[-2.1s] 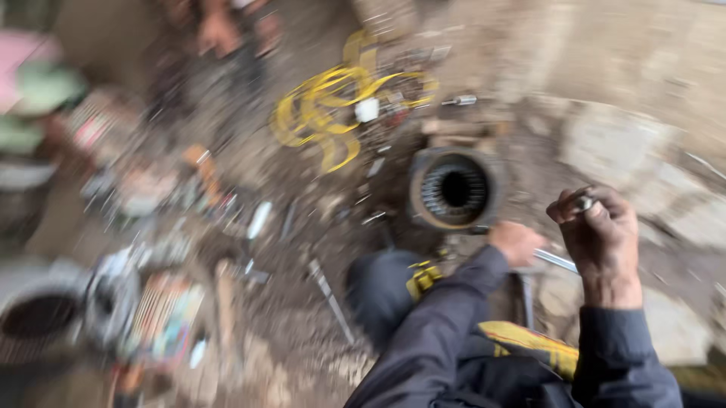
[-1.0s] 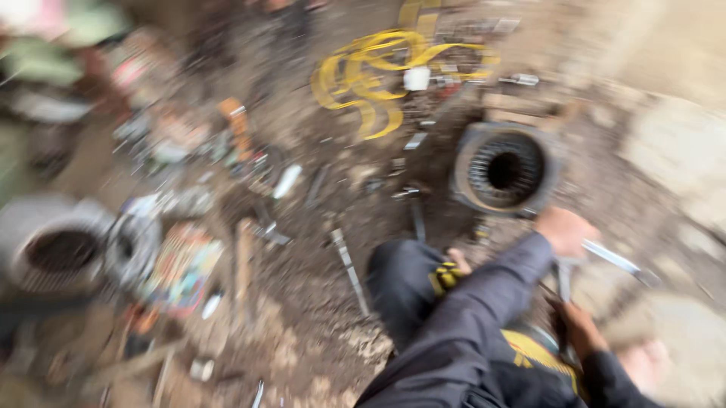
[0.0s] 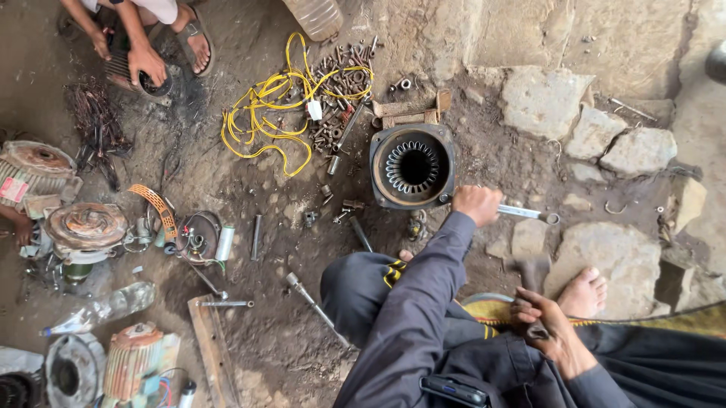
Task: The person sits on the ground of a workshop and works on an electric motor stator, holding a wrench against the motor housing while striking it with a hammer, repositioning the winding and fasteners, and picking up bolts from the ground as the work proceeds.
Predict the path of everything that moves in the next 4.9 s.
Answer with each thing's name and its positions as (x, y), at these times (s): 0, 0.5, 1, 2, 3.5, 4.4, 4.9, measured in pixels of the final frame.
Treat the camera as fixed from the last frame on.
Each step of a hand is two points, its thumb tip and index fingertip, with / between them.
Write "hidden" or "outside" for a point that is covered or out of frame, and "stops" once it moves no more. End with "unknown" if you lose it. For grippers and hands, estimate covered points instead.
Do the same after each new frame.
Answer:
long silver ring wrench: (506, 210) (504, 205) (504, 206) (504, 206) (535, 114) stops
metal-handled hammer: (533, 289) (563, 283) (556, 293) (543, 274) (557, 233) (566, 297) (577, 267)
dark motor stator housing: (412, 167) (412, 167) (412, 167) (412, 167) (411, 161) (421, 156) (421, 153)
left hand: (496, 207)/(493, 201) (497, 205)/(494, 199) (498, 204)/(491, 203) (501, 205)/(499, 198) (459, 170)/(458, 163) (474, 177)/(473, 156) (474, 166)/(470, 152)
right hand: (522, 286)/(533, 299) (560, 289)/(570, 300) (557, 299)/(561, 305) (539, 289)/(538, 296) (555, 253)/(557, 260) (555, 275)/(565, 284) (565, 248)/(572, 255)

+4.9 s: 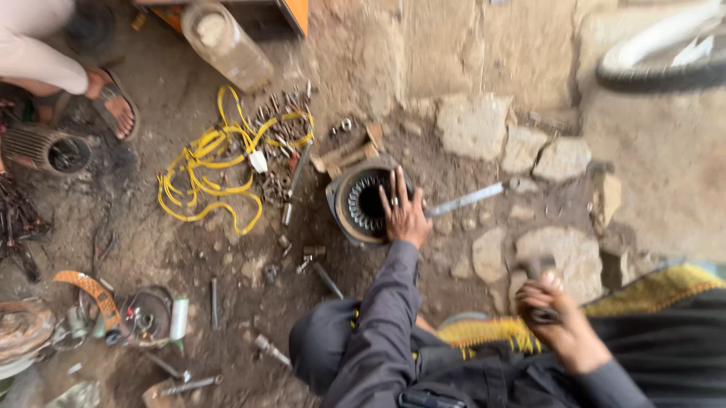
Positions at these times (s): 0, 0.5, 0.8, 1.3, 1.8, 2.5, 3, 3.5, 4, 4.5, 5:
metal-handled hammer: (540, 288) (545, 277) (504, 192) (497, 181) (512, 206) (484, 149) (555, 201) (578, 208) (501, 184) (504, 240) (486, 251)
dark motor stator housing: (372, 201) (377, 197) (376, 195) (379, 194) (380, 192) (379, 190) (382, 188) (381, 187) (381, 189) (373, 210) (381, 206)
left hand: (426, 207)/(419, 194) (436, 207)/(424, 183) (440, 203)/(423, 175) (437, 194)/(426, 178) (439, 190)/(426, 171) (439, 179)/(426, 172) (438, 178)/(426, 168) (439, 173)/(425, 164) (436, 168)/(422, 162) (434, 205)/(420, 192) (368, 215)/(333, 220)
right hand: (526, 277)/(533, 283) (518, 261)/(527, 269) (502, 206)/(505, 214) (487, 194)/(493, 201) (506, 191)/(509, 197) (476, 174)/(478, 180) (522, 185)/(517, 184) (546, 192)/(545, 196) (491, 203)/(492, 209) (491, 258)/(504, 261) (480, 164)/(505, 145)

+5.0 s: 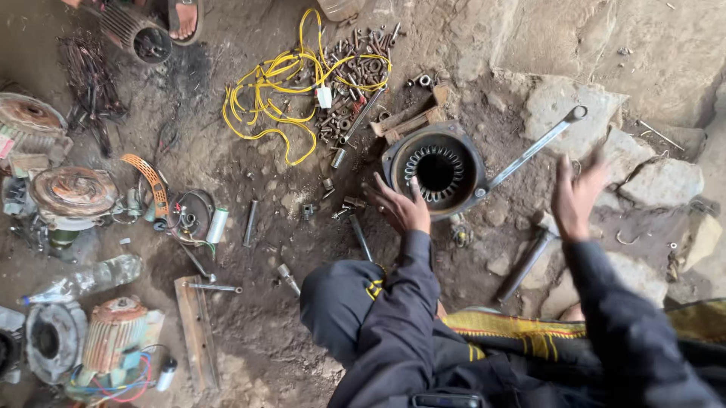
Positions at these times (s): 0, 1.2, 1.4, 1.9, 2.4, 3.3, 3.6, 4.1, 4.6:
long silver ring wrench: (530, 152) (529, 201) (531, 203) (534, 178) stops
metal-handled hammer: (529, 258) (529, 258) (529, 258) (539, 258) (562, 257) (546, 215) (604, 245) (592, 239) (590, 229)
left hand: (420, 177)/(381, 172) (409, 168)/(387, 153) (476, 216)/(466, 180) (492, 213)/(489, 211) (495, 212)/(488, 209) (500, 203)/(491, 202) (500, 199)/(487, 203) (503, 196)/(492, 201) (505, 202)/(498, 199)
right hand: (566, 154)/(605, 141) (620, 151)/(604, 159) (642, 145)/(613, 154) (519, 262)/(543, 266) (550, 236)/(546, 250) (537, 216)/(530, 222) (598, 234)/(590, 233) (586, 229)/(577, 234) (582, 232)/(574, 233)

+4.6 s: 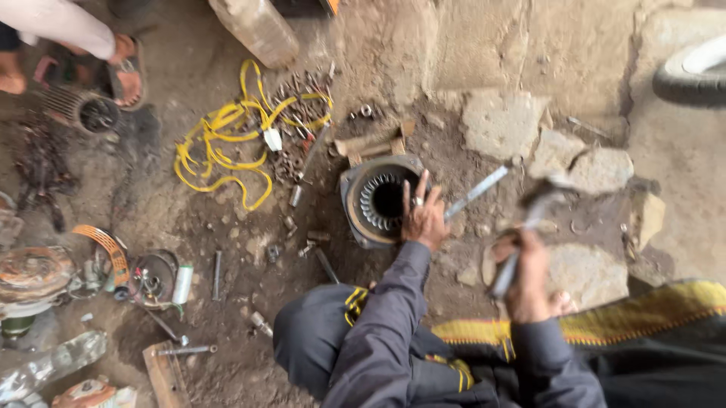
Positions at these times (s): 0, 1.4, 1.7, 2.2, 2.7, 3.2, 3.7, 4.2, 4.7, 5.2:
metal-handled hammer: (528, 227) (524, 229) (573, 226) (600, 228) (571, 207) (514, 195) (484, 158) (476, 172) (601, 164) (609, 156)
left hand: (448, 214)/(441, 212) (449, 212)/(441, 209) (450, 203)/(441, 204) (458, 203)/(440, 162) (459, 189)/(415, 160) (455, 182)/(407, 160) (452, 179)/(407, 159) (451, 178)/(409, 156) (452, 174)/(409, 156) (450, 170)/(409, 157)
right hand: (520, 231)/(513, 233) (517, 215)/(524, 224) (530, 216)/(524, 210) (574, 215)/(572, 223) (554, 204)/(565, 216) (507, 213)/(509, 218) (470, 188)/(473, 197) (479, 171)/(475, 174) (569, 164)/(555, 174) (581, 168)/(584, 171)

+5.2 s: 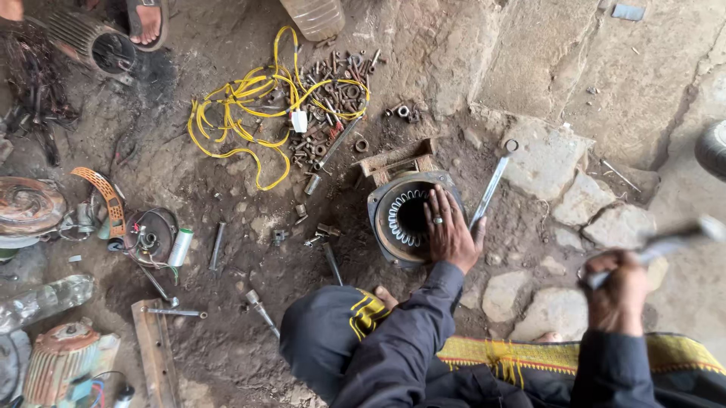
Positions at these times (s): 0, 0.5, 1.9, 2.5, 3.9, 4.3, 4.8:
long silver ring wrench: (490, 189) (490, 189) (490, 189) (490, 189) (469, 195) (476, 200) (473, 202)
metal-handled hammer: (652, 252) (622, 225) (648, 220) (567, 252) (484, 297) stops
left hand: (484, 217)/(444, 191) (484, 215)/(444, 189) (480, 208)/(442, 186) (479, 209)/(441, 187) (375, 215)/(370, 218) stops
right hand: (615, 246)/(618, 250) (601, 244)/(598, 251) (617, 216)/(614, 220) (547, 260)/(552, 266) (462, 121)/(460, 143) (480, 123)/(469, 147) (474, 120)/(463, 142)

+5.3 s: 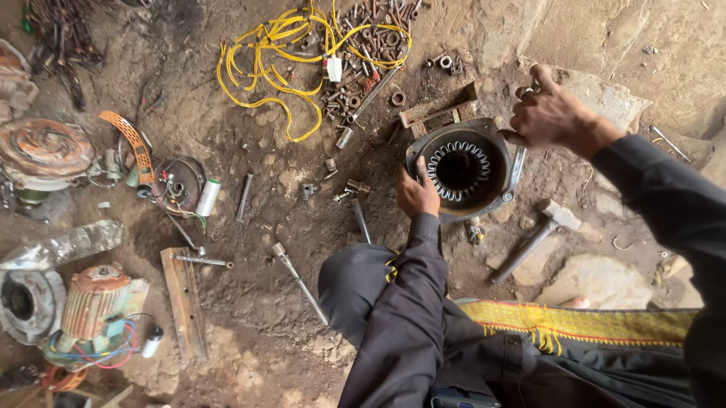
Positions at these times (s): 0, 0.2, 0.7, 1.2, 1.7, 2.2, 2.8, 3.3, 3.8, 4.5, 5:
long silver ring wrench: (521, 150) (521, 146) (522, 148) (522, 137) stops
metal-handled hammer: (533, 241) (533, 241) (533, 241) (533, 241) (554, 248) (566, 247) (592, 227) (613, 218) (625, 230) (623, 176) outside
left hand: (421, 156)/(408, 161) (420, 158)/(410, 162) (420, 157)/(411, 163) (420, 156)/(408, 162) (421, 157)/(411, 162) (425, 157)/(410, 163) (421, 157)/(400, 163) (465, 136)/(449, 125) (586, 74)/(549, 97) (499, 225)/(484, 215) (510, 216)/(492, 205)
right hand: (505, 140)/(536, 132) (507, 135)/(535, 126) (511, 139)/(531, 128) (580, 104)/(601, 95) (516, 241)/(514, 248) (543, 281)/(539, 274) (560, 248)/(556, 245) (572, 245)/(573, 247) (561, 256)/(561, 253) (562, 201)/(564, 198) outside

